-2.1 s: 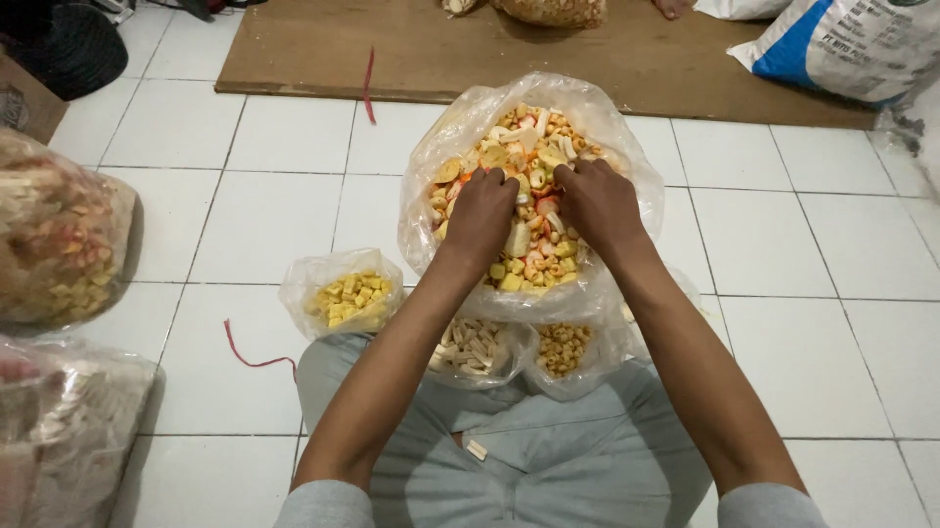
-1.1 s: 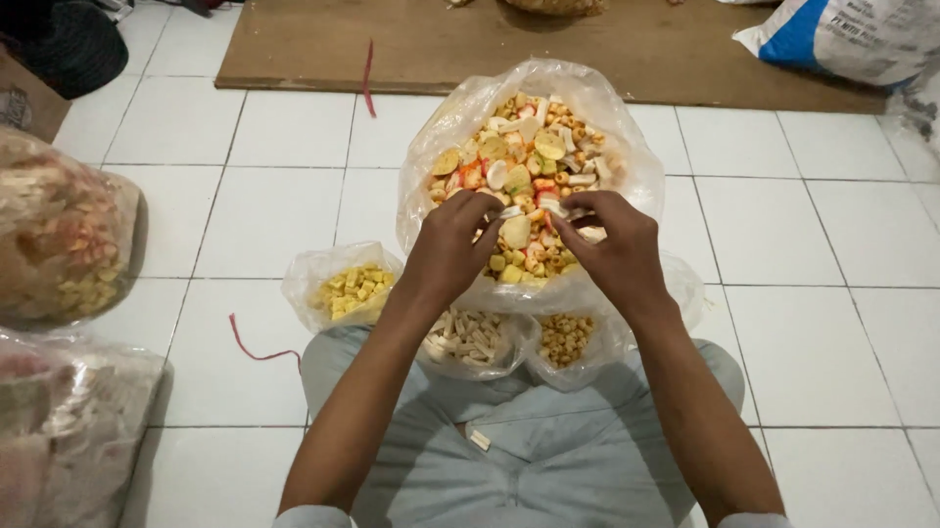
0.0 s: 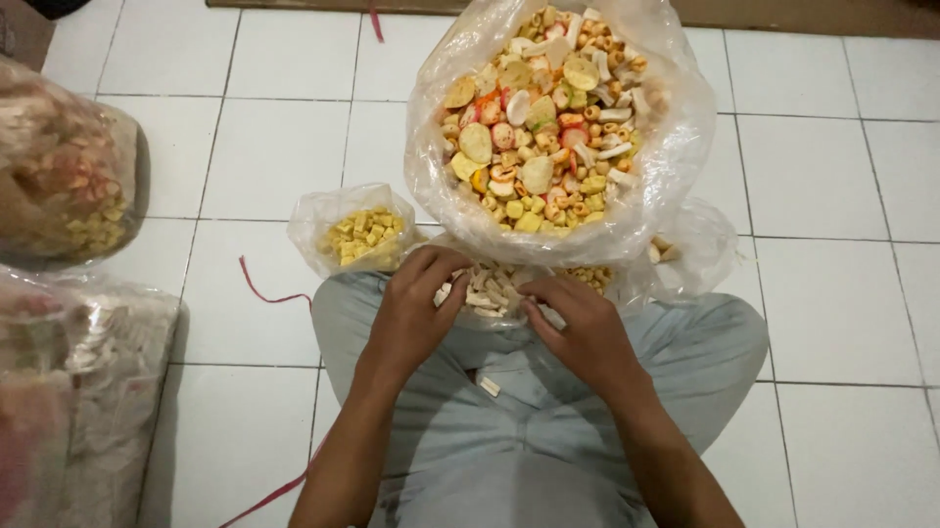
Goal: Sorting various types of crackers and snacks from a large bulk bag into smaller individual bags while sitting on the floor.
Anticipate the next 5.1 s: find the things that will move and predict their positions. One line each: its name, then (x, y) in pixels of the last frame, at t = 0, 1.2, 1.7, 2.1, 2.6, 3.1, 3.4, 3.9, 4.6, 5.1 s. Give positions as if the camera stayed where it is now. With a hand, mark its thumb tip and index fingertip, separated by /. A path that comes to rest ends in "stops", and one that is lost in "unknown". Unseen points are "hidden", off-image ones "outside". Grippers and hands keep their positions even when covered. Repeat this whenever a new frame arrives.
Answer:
white stick crackers: hidden hidden hidden hidden (546, 172) (520, 200) (502, 256) (456, 294) hidden hidden
white stick crackers: hidden hidden hidden hidden (582, 134) (560, 185) (550, 233) (478, 311) hidden hidden
left hand: (463, 270)/(474, 258) (565, 157)/(571, 144) (566, 162)/(571, 145) (560, 163)/(570, 147) (530, 186)/(534, 164) (503, 215)/(506, 200) (490, 265)/(492, 247) (446, 304)/(447, 291) (476, 301)/(484, 288) (576, 186)/(583, 162)
right hand: (529, 300)/(521, 286) (588, 92)/(590, 72) (588, 90)/(588, 80) (598, 107)/(598, 86) (577, 150)/(582, 125) (538, 202)/(554, 172) (522, 246)/(532, 218) (492, 315)/(485, 297) (547, 312)/(528, 296) (629, 133)/(615, 108)

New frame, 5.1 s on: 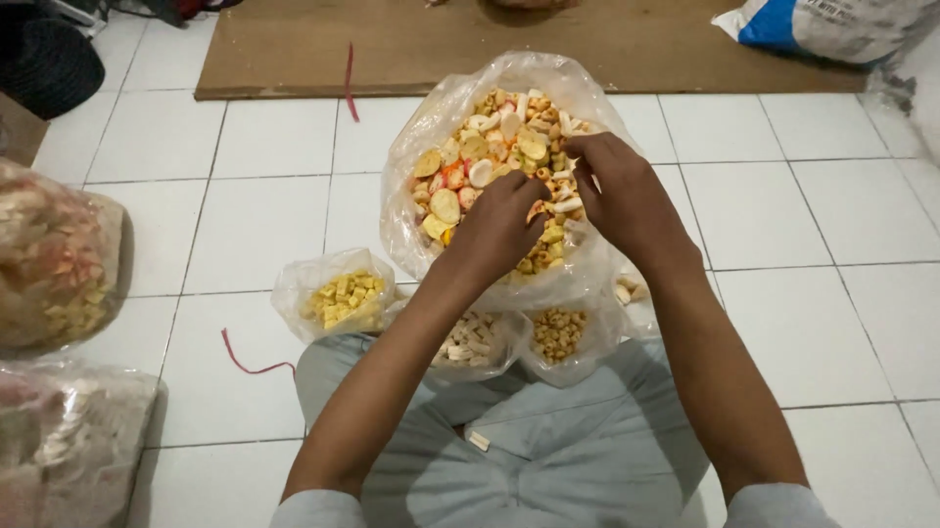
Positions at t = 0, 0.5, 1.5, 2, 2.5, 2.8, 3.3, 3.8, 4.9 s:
white stick crackers: hidden hidden (521, 214) (518, 220) (518, 223) (517, 220) hidden hidden (483, 234)
white stick crackers: hidden hidden hidden hidden hidden (563, 160) hidden hidden (523, 222)
left hand: (542, 219)/(547, 198) (570, 210)/(566, 185) (520, 233)/(522, 212) (514, 241)/(521, 218) (512, 242)/(521, 222) (514, 241)/(523, 220) (519, 203)/(521, 197) (530, 213)/(529, 206) (474, 248)/(483, 228)
right hand: (582, 171)/(567, 151) (582, 171)/(572, 155) (590, 160)/(581, 154) (565, 173)/(548, 161) (554, 203)/(544, 171) (581, 176)/(555, 150) (558, 197)/(550, 180) (556, 210)/(548, 187) (531, 231)/(535, 213)

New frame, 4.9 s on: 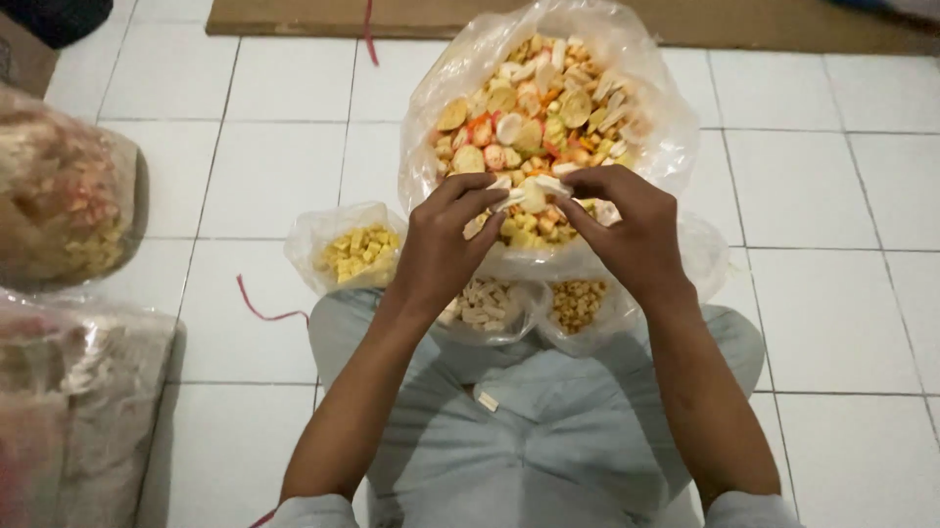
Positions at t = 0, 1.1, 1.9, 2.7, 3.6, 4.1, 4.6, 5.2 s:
white stick crackers: hidden hidden hidden hidden (565, 153) (555, 168) (549, 180) (469, 277)
white stick crackers: hidden hidden hidden hidden hidden hidden (586, 197) (531, 279)
left hand: (496, 214)/(507, 193) (501, 276)/(513, 262) (552, 179)/(554, 172) (554, 171)/(557, 159) (550, 165)/(551, 151) (543, 178)/(546, 164) (537, 190)/(539, 176) (466, 288)/(468, 266)
right hand: (560, 199)/(566, 179) (564, 283)/(560, 268) (631, 158)/(612, 157) (620, 149)/(617, 148) (618, 177)/(608, 179) (597, 232)/(595, 204) (598, 209)/(594, 194) (527, 293)/(524, 278)

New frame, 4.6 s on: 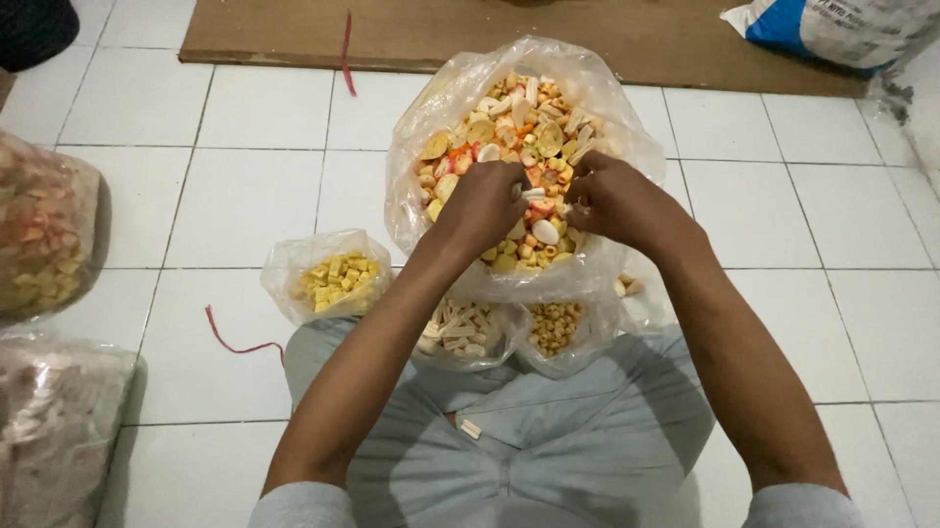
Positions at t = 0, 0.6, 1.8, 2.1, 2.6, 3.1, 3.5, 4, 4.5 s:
white stick crackers: (532, 194) (462, 283) hidden hidden hidden hidden hidden hidden hidden
white stick crackers: (567, 210) (520, 285) hidden hidden hidden hidden hidden hidden hidden
left hand: (521, 203)/(522, 190) (458, 294)/(460, 272) (439, 322)/(440, 300) (470, 320)/(473, 300) (524, 241)/(531, 223) (526, 257)/(536, 243) (527, 262)/(535, 248) (528, 179)/(536, 164) (546, 194)/(550, 186)
right hand: (578, 221)/(574, 208) (516, 299)/(514, 284) (482, 337)/(473, 325) (499, 342)/(486, 334) (575, 172)/(553, 151) (566, 153)/(566, 117) (569, 186)/(540, 136) (564, 163)/(544, 126) (547, 137)/(542, 137)

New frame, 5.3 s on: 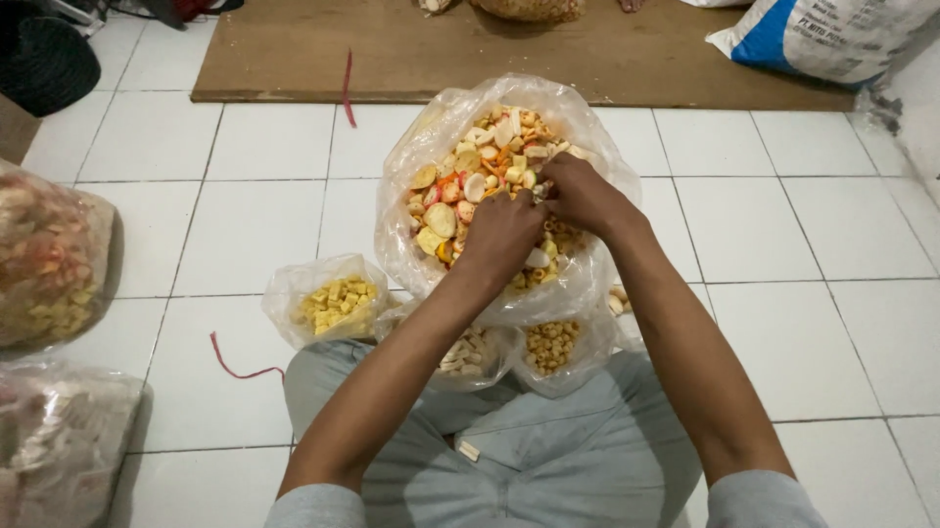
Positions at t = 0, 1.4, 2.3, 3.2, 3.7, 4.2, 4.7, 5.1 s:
left hand: (528, 219)/(539, 205) (477, 274)/(484, 249) (426, 339)/(429, 318) (532, 239)/(543, 219) (537, 159)/(532, 151) (532, 146)/(530, 146) (517, 169)/(520, 170) (503, 196)/(506, 187)
right hand: (547, 209)/(541, 188) (550, 279)/(555, 252) (481, 349)/(474, 320) (563, 191)/(557, 183) (546, 159)/(549, 162) (554, 168)/(556, 149) (558, 172)/(550, 163) (553, 190)/(547, 165)

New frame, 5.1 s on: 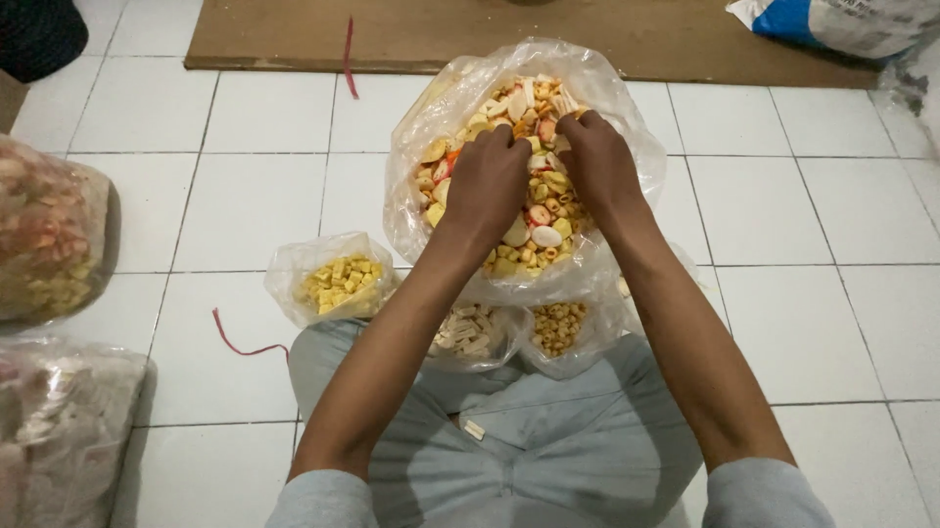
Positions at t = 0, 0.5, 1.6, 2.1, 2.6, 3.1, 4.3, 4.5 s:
white stick crackers: hidden (472, 273) (445, 312) hidden hidden hidden hidden hidden
white stick crackers: (562, 144) (538, 278) (479, 320) hidden hidden hidden hidden hidden
left hand: (515, 165)/(518, 156) (464, 286)/(468, 264) (441, 319)/(438, 306) (448, 322)/(448, 307) (505, 242)/(520, 233) (494, 178)/(492, 174) (523, 197)/(519, 197) (498, 181)/(495, 180)
right hand: (566, 160)/(561, 133) (529, 293)/(544, 264) (481, 322)/(484, 299) (491, 330)/(485, 306) (554, 256)/(546, 248) (555, 254)/(559, 239) (602, 258)/(598, 218) (605, 262)/(597, 221)

